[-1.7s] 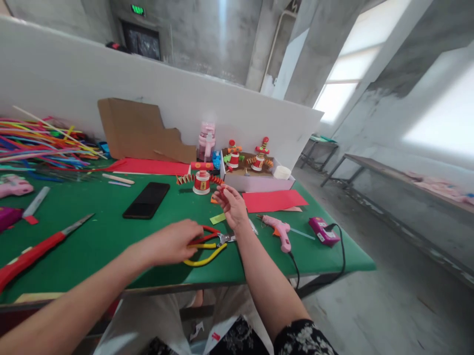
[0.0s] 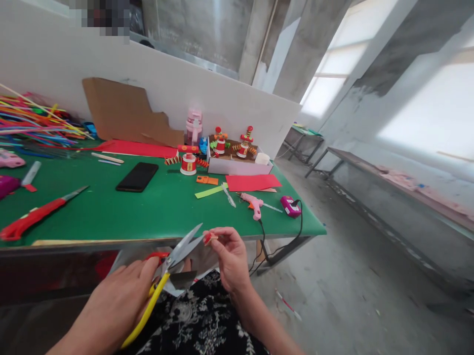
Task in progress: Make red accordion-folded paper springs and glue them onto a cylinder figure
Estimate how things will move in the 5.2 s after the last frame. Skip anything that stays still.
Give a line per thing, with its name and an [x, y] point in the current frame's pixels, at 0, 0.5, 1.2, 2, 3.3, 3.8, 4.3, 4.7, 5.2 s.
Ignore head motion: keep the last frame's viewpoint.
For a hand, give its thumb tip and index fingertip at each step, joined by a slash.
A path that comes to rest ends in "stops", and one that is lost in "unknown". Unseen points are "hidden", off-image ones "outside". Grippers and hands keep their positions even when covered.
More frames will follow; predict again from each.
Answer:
red and yellow handled scissors: [163, 272] [172, 268] [170, 268] [171, 269] [171, 266] [165, 273] [164, 259] stops
left hand: [155, 282]/[159, 275] [155, 269]/[163, 266] [157, 268]/[166, 261] [158, 272]/[168, 266] [156, 269]/[165, 265] [168, 273]/[169, 277] [167, 260]/[168, 260] [151, 263]/[154, 260] [150, 263]/[156, 259]
right hand: [212, 239]/[215, 233] [208, 244]/[215, 235] [206, 243]/[214, 235] [207, 243]/[214, 236] [204, 245]/[211, 237] [210, 239]/[216, 227] [208, 237]/[216, 228] [207, 246]/[213, 234] [204, 246]/[211, 234]

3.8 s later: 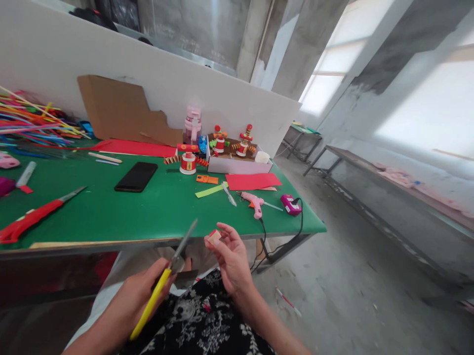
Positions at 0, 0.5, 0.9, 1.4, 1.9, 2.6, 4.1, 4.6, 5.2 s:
red and yellow handled scissors: [167, 273] [166, 260] [163, 262] [166, 263] [166, 263] [166, 263] [152, 266] [162, 272] [162, 271]
red accordion-folded paper spring: [215, 237] [213, 233] [210, 238] [210, 239] [207, 239] [207, 239] [203, 252] [205, 246] [205, 245]
left hand: [171, 274]/[171, 277] [169, 260]/[170, 260] [153, 264]/[156, 260] [152, 264]/[157, 259] [156, 263]/[158, 257] [156, 262]/[158, 260] [139, 259]/[148, 253] [145, 277]/[158, 269] [145, 275]/[155, 268]
right hand: [212, 239]/[218, 227] [211, 236]/[218, 228] [210, 245]/[216, 234] [207, 246]/[214, 234] [205, 245]/[212, 236] [206, 244]/[212, 236] [201, 257]/[206, 249] [201, 253]/[207, 242] [200, 251]/[206, 243]

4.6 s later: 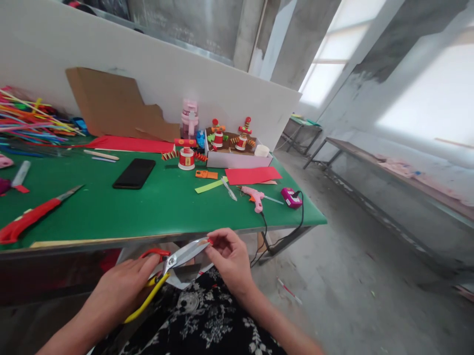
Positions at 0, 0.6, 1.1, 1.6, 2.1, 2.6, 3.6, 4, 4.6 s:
red and yellow handled scissors: [164, 267] [165, 266] [164, 266] [157, 210] [138, 198] [135, 195] stops
red accordion-folded paper spring: [207, 241] [206, 240] [206, 240] [213, 210] [192, 170] [200, 163] [196, 166] [196, 164] [198, 159]
left hand: [148, 273]/[161, 265] [148, 270]/[158, 263] [149, 269]/[159, 263] [149, 214]/[143, 218] [130, 196]/[140, 197] [207, 156]/[200, 161] [199, 163]/[193, 166] [196, 161]/[195, 163] [189, 152]/[186, 154]
right hand: [203, 248]/[208, 237] [202, 246]/[208, 238] [202, 244]/[208, 238] [212, 210]/[216, 206] [188, 168]/[194, 170] [199, 160]/[202, 161] stops

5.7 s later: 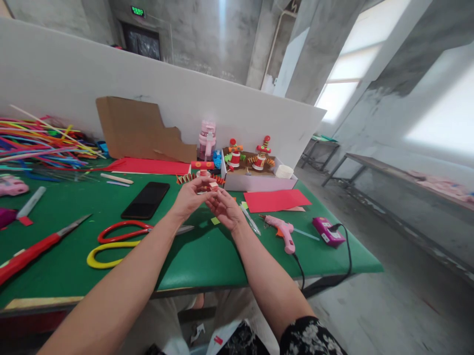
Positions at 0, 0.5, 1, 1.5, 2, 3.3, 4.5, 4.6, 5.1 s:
red accordion-folded paper spring: [214, 187] [216, 190] [213, 189] [215, 190] [214, 189] [204, 160] [222, 178] [224, 182] [216, 185]
left hand: [220, 192]/[215, 182] [215, 190]/[214, 177] [216, 191]/[215, 179] [212, 181]/[210, 178] [217, 189]/[214, 186] [208, 157]/[204, 151] [224, 173]/[221, 166] [227, 184]/[226, 176] [211, 181]/[211, 180]
right hand: [214, 189]/[216, 187] [217, 188]/[214, 191] [217, 186]/[211, 190] [217, 188]/[211, 189] [216, 189]/[209, 191] [213, 195]/[209, 197] [223, 183]/[215, 187] [225, 181]/[218, 187] [220, 184]/[223, 185]

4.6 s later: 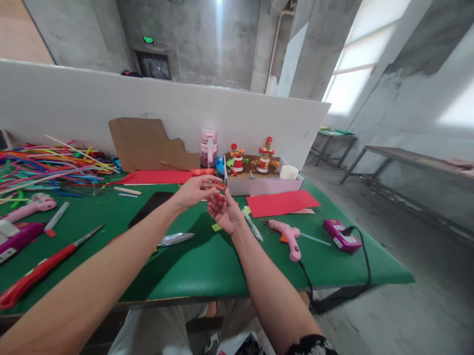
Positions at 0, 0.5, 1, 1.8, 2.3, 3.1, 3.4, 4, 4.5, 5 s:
red accordion-folded paper spring: [221, 188] [213, 191] [210, 194] [210, 193] [211, 195] stops
left hand: [223, 190]/[223, 182] [207, 188]/[208, 187] [209, 197]/[213, 190] [207, 193]/[207, 183] [211, 197]/[210, 188] [209, 194]/[211, 191] [211, 196]/[215, 197] [207, 191]/[209, 189] [212, 196]/[214, 194] [210, 196]/[214, 195]
right hand: [223, 187]/[216, 193] [217, 191]/[221, 191] [212, 193]/[215, 197] [212, 197]/[216, 192] [209, 198]/[213, 195] [214, 194]/[217, 194] [212, 195]/[214, 196] [214, 193]/[217, 196] [212, 196]/[217, 196] [212, 197]/[217, 197]

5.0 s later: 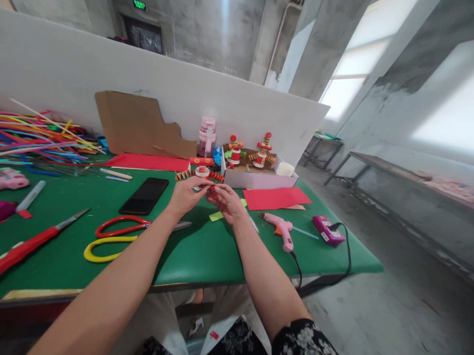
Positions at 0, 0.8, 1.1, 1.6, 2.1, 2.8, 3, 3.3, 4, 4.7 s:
red accordion-folded paper spring: [213, 187] [212, 187] [216, 191] [218, 194] [219, 197] [219, 197] [219, 198] [219, 196] stops
left hand: [211, 185]/[214, 185] [210, 185]/[214, 185] [211, 186]/[216, 186] [214, 189]/[216, 189] [223, 203]/[225, 193] [224, 205]/[224, 194] [223, 204]/[223, 193] [223, 202]/[223, 192] stops
right hand: [213, 186]/[217, 187] [214, 187]/[218, 186] [217, 187]/[219, 188] [219, 196]/[221, 196] [222, 195]/[221, 200] [228, 191]/[223, 200] [230, 190]/[224, 201] [224, 193]/[224, 200] [223, 197]/[226, 195] [222, 197]/[223, 202]

